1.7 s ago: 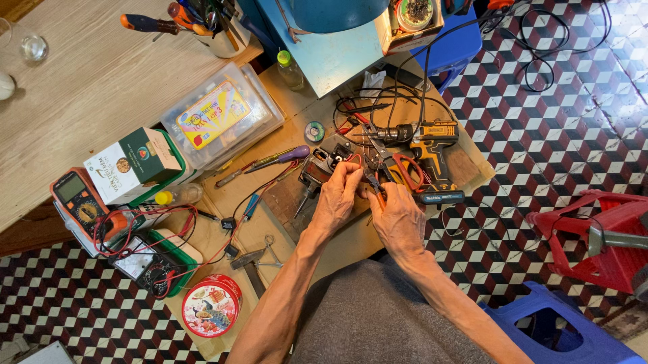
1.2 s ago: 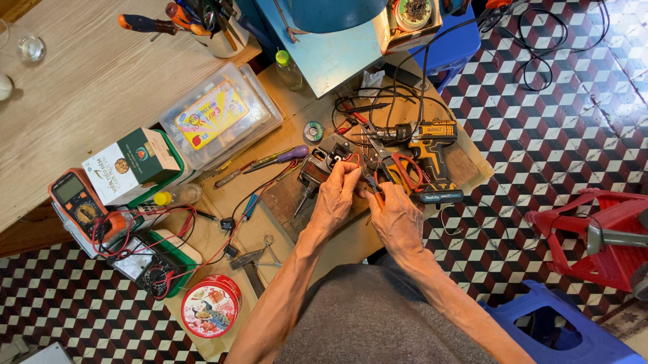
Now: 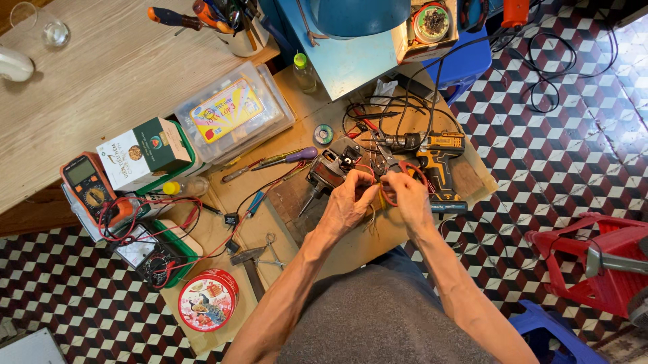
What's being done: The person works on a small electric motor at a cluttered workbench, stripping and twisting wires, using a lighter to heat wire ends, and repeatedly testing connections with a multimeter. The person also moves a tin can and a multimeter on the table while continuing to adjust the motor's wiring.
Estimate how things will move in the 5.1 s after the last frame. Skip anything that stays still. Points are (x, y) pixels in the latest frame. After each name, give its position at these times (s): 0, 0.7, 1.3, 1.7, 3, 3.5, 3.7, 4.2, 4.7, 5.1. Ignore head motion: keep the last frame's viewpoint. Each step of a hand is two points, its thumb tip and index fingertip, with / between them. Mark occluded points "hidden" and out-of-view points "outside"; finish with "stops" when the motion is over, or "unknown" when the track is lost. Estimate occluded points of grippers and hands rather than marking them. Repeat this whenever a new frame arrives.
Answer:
thin motor lead wires: (376, 180) (371, 173) (364, 169) (363, 168) (364, 171) (363, 176) (363, 174) (364, 168) stops
left hand: (376, 187)/(370, 180) (366, 185)/(364, 177) (363, 179)/(361, 171) (362, 179)/(358, 171) (362, 178)/(358, 175) (352, 184)/(348, 182) (354, 181)/(357, 178) (362, 174)/(360, 174) stops
right hand: (389, 177)/(382, 181) (376, 168)/(375, 173) (373, 177)/(366, 165) (373, 171)/(367, 161) (374, 173)/(365, 165) (374, 173)/(371, 169) (374, 174)/(370, 170) (373, 174)/(365, 170) (378, 173)/(370, 166) (380, 173)/(373, 164)

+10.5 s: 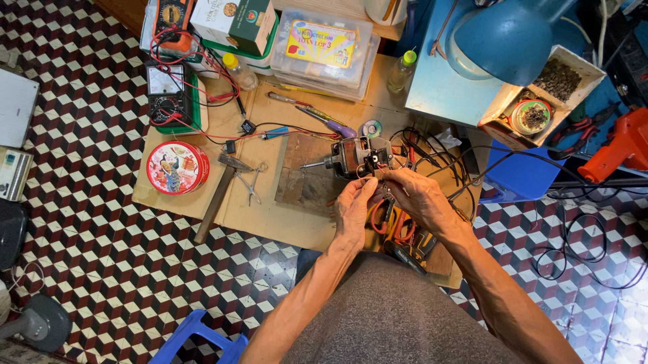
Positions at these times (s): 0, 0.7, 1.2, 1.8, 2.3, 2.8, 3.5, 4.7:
round red tin lid with peacock picture: (174, 168) (174, 168) (174, 168) (174, 168) (174, 168) (174, 168) (174, 168) (159, 182)
thin motor lead wires: (374, 175) (390, 188) stops
left hand: (373, 182)/(373, 181) (332, 191)/(352, 196) (276, 219)/(299, 206) (227, 172)/(250, 193) (223, 171)/(253, 184) (175, 217)/(192, 218) (171, 195)/(176, 189) (186, 149)/(197, 153)
right hand: (387, 186)/(381, 174) (377, 218)/(379, 223) (319, 203)/(321, 193) (294, 205)/(299, 199) (301, 212)/(311, 189) (218, 239)/(228, 227) (226, 203)/(240, 194) (223, 214)/(235, 209)

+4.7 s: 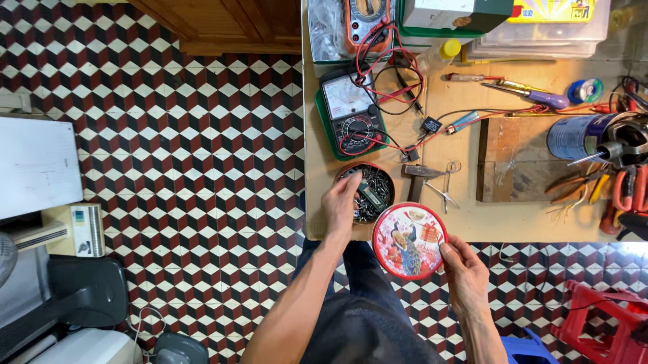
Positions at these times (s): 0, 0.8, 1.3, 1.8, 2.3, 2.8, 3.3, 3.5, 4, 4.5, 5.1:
round red tin lid with peacock picture: (409, 242) (371, 205) stops
small pale green box: outside outside outside outside outside outside (279, 81) (317, 193) (332, 198) (341, 195) (334, 202)
left hand: (357, 177)/(358, 175) (338, 198)/(330, 189) (344, 197)/(338, 189) (344, 211)/(336, 198) (290, 81)/(278, 70) outside (288, 101)/(274, 89) (330, 214)/(308, 183) (354, 195)/(315, 195) (332, 199)/(315, 196) (322, 211)/(310, 207)
right hand: (446, 247)/(443, 235) (402, 202)/(405, 194) (400, 199)/(402, 195) (389, 215)/(395, 206) (359, 205)/(364, 197) (324, 180)/(329, 161) (332, 174)/(332, 172) (337, 195)/(337, 189) (428, 277)/(427, 261) (461, 311)/(459, 303) (500, 286)/(498, 273)

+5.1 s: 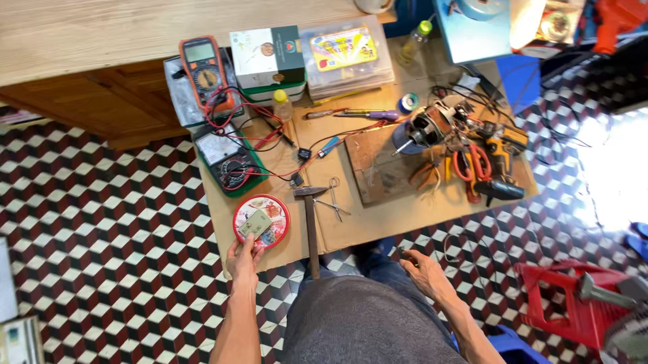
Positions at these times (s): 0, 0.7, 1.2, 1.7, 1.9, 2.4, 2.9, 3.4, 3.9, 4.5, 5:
blue lighter: (328, 147) (328, 147) (329, 140) (338, 110) (479, 140) (518, 169) (513, 169) (502, 164) (501, 176) (489, 168) (486, 166)
thin motor lead wires: (458, 140) (458, 140) (458, 140) (458, 140) (458, 140) (445, 158) (443, 160) (440, 162) (445, 161) stops
left hand: (250, 237)/(243, 237) (296, 199)/(297, 207) (320, 152)/(314, 150) (326, 126)/(318, 123) (432, 174)/(435, 159) (457, 166)/(452, 155) (460, 161)/(454, 153) (452, 163)/(448, 161) (453, 158)/(449, 156) (455, 163)/(451, 159) (450, 165)/(447, 161)
right hand: (403, 261)/(406, 253) (414, 228)/(411, 224) (433, 244)/(433, 241) (438, 218)/(429, 224) (467, 181)/(437, 201) (491, 170)/(479, 168) (474, 156)/(462, 158) (461, 157)/(457, 166) (473, 164)/(461, 164) (466, 161)/(455, 179) (464, 162)/(455, 169)

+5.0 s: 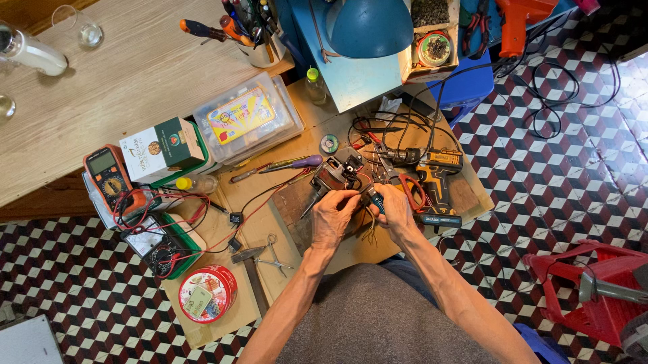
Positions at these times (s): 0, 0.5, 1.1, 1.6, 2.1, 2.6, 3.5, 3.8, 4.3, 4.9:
blue lighter: (376, 200) (376, 200) (373, 200) (374, 203) (371, 207) (369, 209) (383, 201) (383, 191) (388, 188) (394, 177)
left hand: (358, 198)/(356, 193) (358, 199)/(356, 194) (358, 201)/(356, 195) (358, 201)/(355, 193) (336, 209)/(333, 195) (335, 216)/(329, 202) (333, 219)/(324, 205) (334, 217)/(324, 204) (362, 224)/(348, 216) (356, 202)/(346, 195)
right hand: (380, 185)/(374, 195) (381, 186)/(374, 195) (378, 186)/(375, 195) (379, 189)/(375, 198) (374, 191)/(370, 200) (373, 193)/(367, 200) (387, 186)/(380, 193) (385, 177)/(381, 185) (384, 174)/(386, 185) (389, 157)/(390, 172)

